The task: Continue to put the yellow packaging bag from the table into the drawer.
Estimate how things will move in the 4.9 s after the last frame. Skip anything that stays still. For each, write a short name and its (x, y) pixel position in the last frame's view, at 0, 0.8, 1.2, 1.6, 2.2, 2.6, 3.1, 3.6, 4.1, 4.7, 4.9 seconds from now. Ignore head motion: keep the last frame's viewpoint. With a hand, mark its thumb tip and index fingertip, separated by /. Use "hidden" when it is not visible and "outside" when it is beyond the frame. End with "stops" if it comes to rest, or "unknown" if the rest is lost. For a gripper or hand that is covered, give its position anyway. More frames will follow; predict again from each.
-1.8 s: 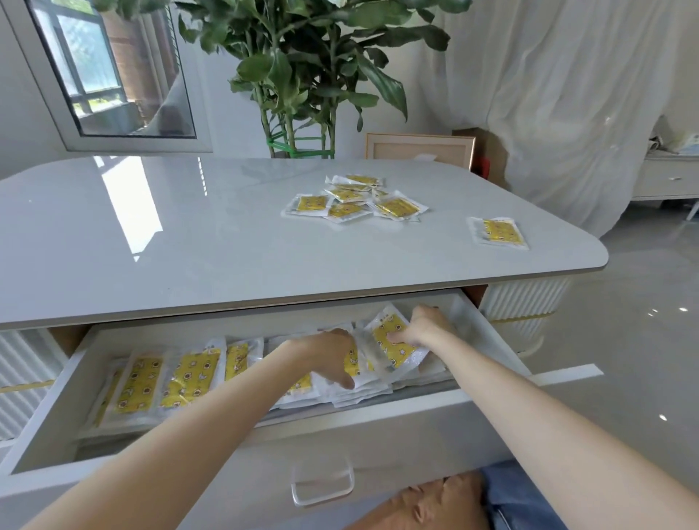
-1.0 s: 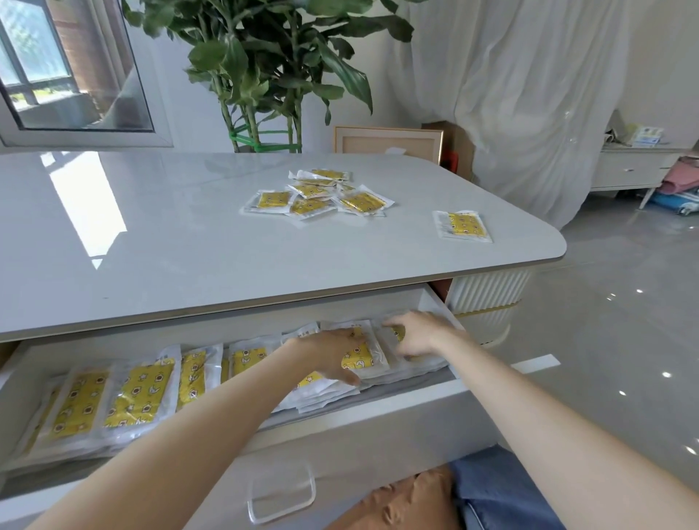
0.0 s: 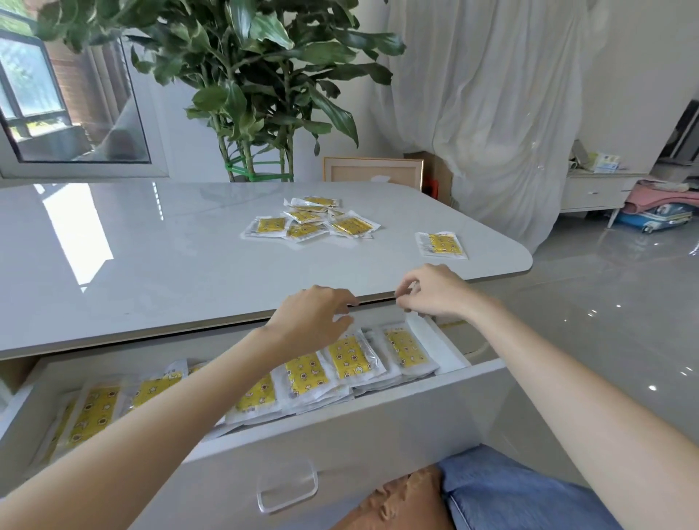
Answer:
yellow packet in clear wrapper: (271, 225) (271, 225) (272, 222) (263, 227) (211, 256) (195, 270) (204, 268) (224, 253) (247, 278) (237, 278) (213, 282)
yellow packet in clear wrapper: (305, 231) (305, 231) (304, 229) (301, 229) (258, 256) (242, 270) (242, 270) (242, 270) (230, 284) (223, 287) (199, 293)
pair of yellow packets: (353, 225) (353, 225) (352, 222) (354, 225) (313, 252) (295, 260) (291, 256) (304, 260) (312, 256) (314, 252) (306, 258)
yellow packet in clear wrapper: (443, 244) (443, 244) (408, 236) (407, 238) (377, 258) (363, 256) stops
left hand: (350, 310)/(359, 296) (326, 239)/(325, 218) (313, 237)/(306, 222) (304, 245)/(299, 230) (261, 277)/(259, 257) (218, 261)/(212, 243) (224, 279)/(174, 225) (230, 245)/(226, 241) (254, 271)/(244, 266) (244, 266)/(232, 263) (218, 268)/(206, 270)
right hand: (402, 298)/(395, 298) (397, 245)/(404, 235) (361, 232)/(358, 224) (365, 240)/(362, 235) (322, 271)/(322, 268) (302, 246)/(314, 244) (275, 259)/(295, 231) (269, 260)/(314, 228) (283, 258)/(326, 233) (297, 244)/(327, 239) (278, 248)/(305, 248)

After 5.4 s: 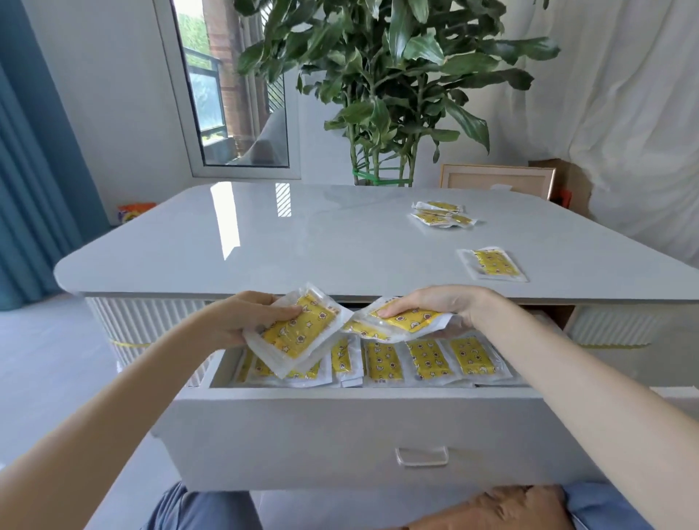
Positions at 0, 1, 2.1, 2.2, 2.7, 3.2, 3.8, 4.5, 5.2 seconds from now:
yellow packet in clear wrapper: (298, 327) (266, 347) (270, 351) (270, 351) (270, 351) (270, 351) (270, 351) (271, 355) (263, 358)
yellow packet in clear wrapper: (293, 338) (274, 356) (389, 345) (396, 347) (397, 355) (403, 357) (362, 359) stops
pair of yellow packets: (402, 319) (363, 356) (449, 354) (450, 357) (446, 359) (448, 359) (400, 358) stops
left hand: (302, 313)/(305, 319) (257, 328)/(250, 322) (367, 339)/(371, 336) (374, 345)/(379, 340) (392, 382)/(395, 336) (401, 384)/(400, 331) (366, 392)/(361, 334) (261, 399)/(292, 337) (286, 372)/(293, 323)
right hand: (379, 317)/(383, 325) (346, 349)/(350, 345) (450, 332)/(466, 330) (454, 339)/(468, 335) (445, 383)/(425, 338) (445, 381)/(428, 335) (414, 381)/(381, 351) (354, 374)/(334, 346) (354, 354)/(339, 339)

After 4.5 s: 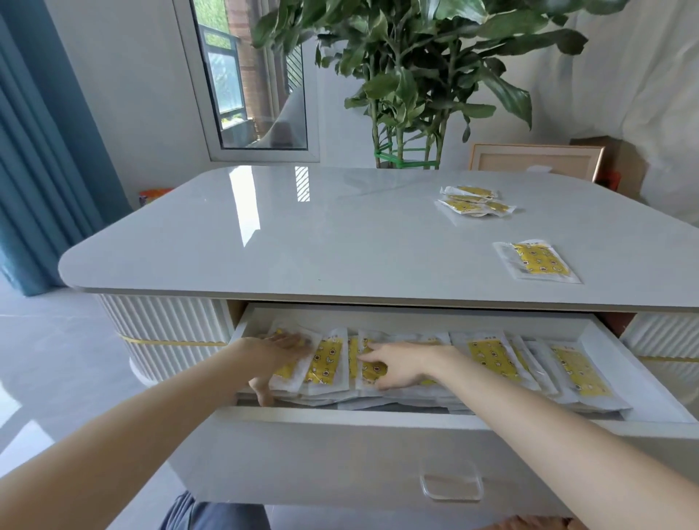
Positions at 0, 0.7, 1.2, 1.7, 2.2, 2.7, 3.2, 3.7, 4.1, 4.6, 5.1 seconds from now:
yellow packet in clear wrapper: (538, 259) (538, 259) (538, 259) (521, 237) (520, 227) (470, 248) (456, 263) (456, 278) (431, 346) (408, 353) (411, 359)
yellow packet in clear wrapper: (463, 207) (463, 207) (463, 207) (463, 207) (459, 205) (401, 231) (380, 251) (384, 265) (344, 339) (323, 357) (329, 362)
left hand: (273, 404)/(307, 337) (300, 378)/(308, 323) (402, 285)/(404, 273) (462, 232)/(458, 202) (466, 215)/(467, 202) (402, 227)/(398, 239) (399, 260)/(377, 232) (391, 265)/(374, 225) (347, 335)/(365, 329) (312, 372)/(336, 347) (345, 392)/(355, 335)
right hand: (374, 382)/(352, 349) (374, 361)/(358, 343) (491, 266)/(479, 258) (494, 246)/(496, 242) (484, 231)/(494, 229) (451, 243)/(450, 252) (434, 266)/(470, 235) (451, 272)/(453, 271) (426, 340)/(429, 347) (419, 356)/(423, 345) (422, 368)/(414, 332)

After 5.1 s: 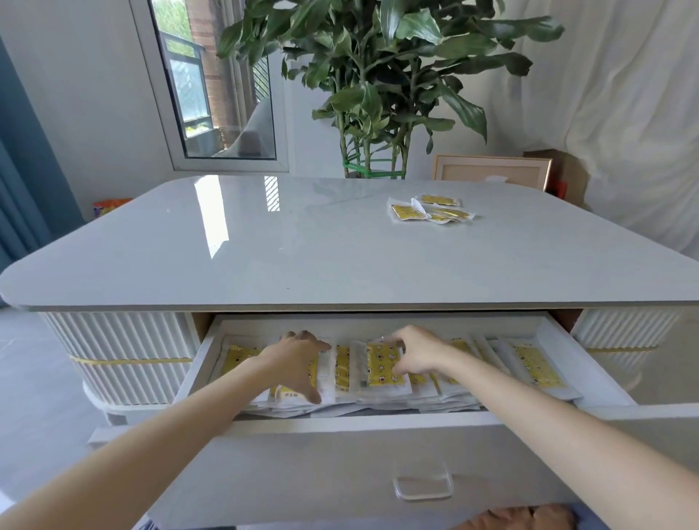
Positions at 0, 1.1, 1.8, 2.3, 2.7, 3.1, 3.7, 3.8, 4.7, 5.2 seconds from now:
yellow packet in clear wrapper: (407, 212) (407, 212) (409, 209) (405, 212) (387, 232) (363, 258) (355, 265) (353, 263) (342, 258) (342, 258)
pair of yellow packets: (449, 215) (449, 215) (448, 215) (449, 215) (440, 233) (422, 251) (410, 264) (411, 264) (410, 256) (405, 266)
left hand: (318, 400)/(328, 343) (358, 266)/(365, 252) (412, 223)/(410, 204) (406, 223)/(402, 211) (381, 246)/(383, 231) (351, 255)/(350, 266) (377, 254)/(338, 224) (375, 252)/(337, 221) (350, 249)/(320, 212) (348, 250)/(317, 213)
right hand: (394, 371)/(385, 337) (428, 265)/(418, 254) (430, 226)/(437, 207) (428, 226)/(431, 213) (425, 247)/(423, 232) (413, 261)/(406, 255) (409, 252)/(425, 235) (405, 251)/(425, 231) (381, 245)/(407, 227) (385, 257)/(418, 259)

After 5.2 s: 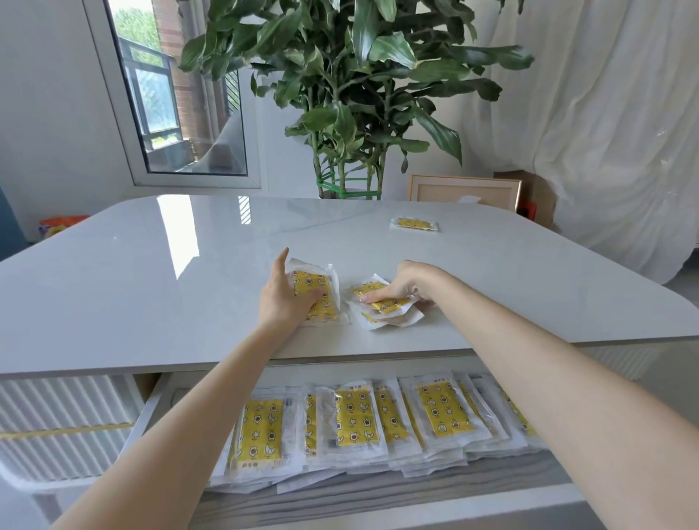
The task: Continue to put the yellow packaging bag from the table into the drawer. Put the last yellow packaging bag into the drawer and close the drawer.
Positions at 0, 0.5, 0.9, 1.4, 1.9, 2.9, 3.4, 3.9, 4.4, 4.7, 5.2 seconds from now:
yellow packet in clear wrapper: (315, 295) (315, 307) (317, 319) (329, 337) (394, 424) (446, 401) (437, 402) (452, 399) (446, 411) (437, 411) (434, 405)
pair of yellow packets: (383, 299) (380, 307) (388, 316) (411, 320) (479, 407) (521, 390) (509, 407) (509, 406) (527, 407) stops
left hand: (321, 289)/(286, 246) (324, 299)/(286, 256) (329, 314)/(286, 265) (333, 329)/(317, 316) (392, 409)/(397, 412) (436, 395)/(434, 389) (427, 394)/(423, 388) (444, 391)/(440, 387) (474, 388)/(459, 384) (473, 391)/(431, 358) (453, 383)/(457, 375)
right hand: (361, 295)/(398, 295) (364, 295)/(401, 295) (363, 324)/(400, 307) (396, 334)/(414, 319) (477, 409)/(483, 412) (535, 385)/(540, 386) (522, 436)/(495, 388) (529, 453)/(499, 376) (540, 446)/(519, 394) (550, 432)/(516, 391) (528, 365)/(510, 356)

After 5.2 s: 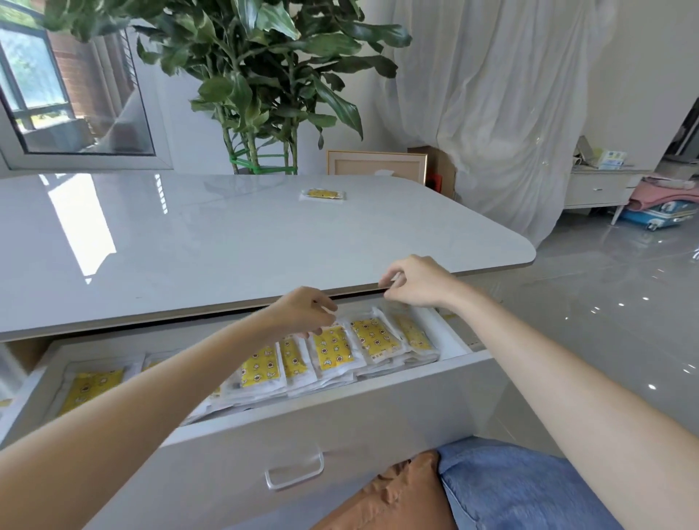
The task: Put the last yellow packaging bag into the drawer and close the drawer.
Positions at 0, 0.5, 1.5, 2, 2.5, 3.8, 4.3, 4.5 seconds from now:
yellow packet in clear wrapper: (322, 195) (322, 195) (316, 193) (275, 223) (247, 242) (154, 386) (161, 380) (152, 385)
left hand: (332, 315)/(339, 310) (277, 243)/(282, 231) (274, 207)/(280, 196) (254, 232)/(257, 206) (221, 229)/(221, 241) (122, 378)/(132, 355) (123, 369)/(134, 349) (122, 358)/(135, 343)
right hand: (389, 292)/(378, 288) (345, 236)/(341, 224) (324, 204)/(326, 210) (296, 234)/(290, 233) (281, 235)/(270, 236) (203, 352)/(190, 366) (166, 394)/(162, 383) (174, 362)/(166, 366)

